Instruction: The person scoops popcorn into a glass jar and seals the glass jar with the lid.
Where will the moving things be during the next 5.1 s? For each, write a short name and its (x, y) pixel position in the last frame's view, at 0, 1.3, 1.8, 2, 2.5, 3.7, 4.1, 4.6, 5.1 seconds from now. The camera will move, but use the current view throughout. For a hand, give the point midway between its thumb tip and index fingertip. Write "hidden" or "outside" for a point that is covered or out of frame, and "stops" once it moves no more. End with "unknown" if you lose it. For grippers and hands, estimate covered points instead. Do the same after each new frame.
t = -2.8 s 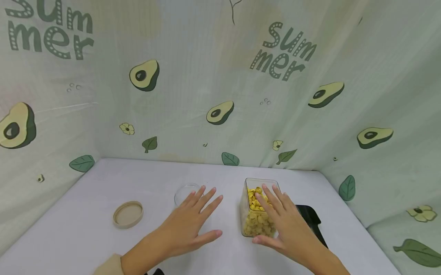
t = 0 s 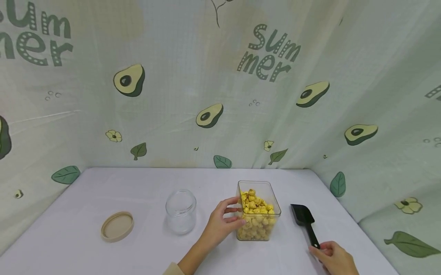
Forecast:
black plastic scoop: (306, 222) (308, 215) (308, 194) (306, 186) (288, 181) (273, 187) (274, 188) (270, 192) (270, 194)
right hand: (317, 253) (337, 237) (345, 208) (342, 195) (321, 179) (285, 182) (287, 182) (285, 185) (283, 186)

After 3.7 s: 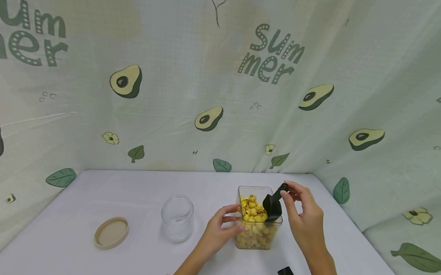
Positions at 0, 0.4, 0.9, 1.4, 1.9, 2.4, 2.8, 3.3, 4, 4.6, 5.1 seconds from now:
black plastic scoop: (275, 202) (276, 203) (271, 204) (270, 205) (270, 205) (269, 205) (269, 208) stops
right hand: (287, 190) (289, 190) (287, 193) (285, 194) (286, 194) (287, 195) (287, 199) (285, 198) stops

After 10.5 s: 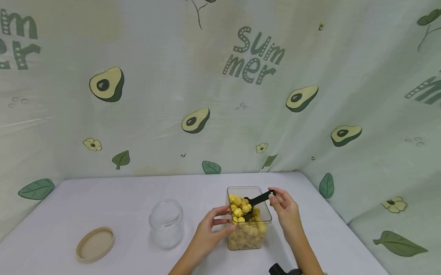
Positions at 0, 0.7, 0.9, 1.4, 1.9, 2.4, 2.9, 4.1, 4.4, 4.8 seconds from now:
scoopful of yellow popcorn: (241, 208) (241, 207) (242, 206) (244, 203) (248, 201) (250, 200) (244, 200) (243, 199) (245, 197) (247, 195)
right hand: (272, 194) (274, 193) (276, 192) (280, 192) (284, 191) (286, 191) (279, 192) (279, 193) (280, 193) (283, 192)

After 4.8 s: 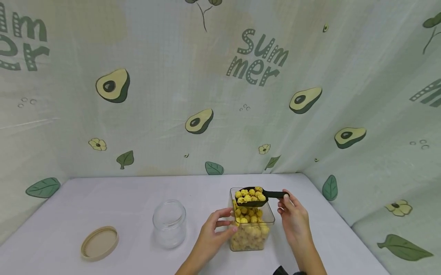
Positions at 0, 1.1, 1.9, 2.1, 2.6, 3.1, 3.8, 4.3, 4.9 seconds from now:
black plastic scoop: (260, 196) (263, 193) (231, 188) (221, 188) (203, 189) (196, 191) (192, 195) (190, 197) (184, 198)
scoopful of yellow popcorn: (250, 196) (253, 192) (221, 188) (210, 189) (192, 191) (185, 194) (181, 200) (179, 202) (169, 234)
left hand: (236, 220) (222, 226) (152, 222) (148, 221) (152, 220) (157, 220) stops
right hand: (286, 193) (294, 190) (262, 183) (251, 182) (233, 181) (224, 182) (218, 184) (215, 185) (203, 184)

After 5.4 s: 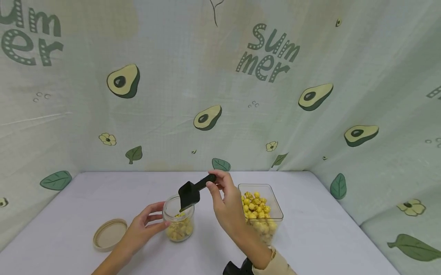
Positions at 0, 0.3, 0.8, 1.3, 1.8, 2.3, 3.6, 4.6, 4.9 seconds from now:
black plastic scoop: (194, 191) (210, 186) (249, 180) (272, 181) (278, 185) (278, 193) (270, 201) (264, 202) (264, 202)
left hand: (166, 215) (167, 215) (167, 215) (176, 213) (223, 219) (242, 216) stops
right hand: (208, 180) (232, 175) (280, 171) (304, 174) (305, 174) (289, 178) (270, 185) (261, 189) (262, 188)

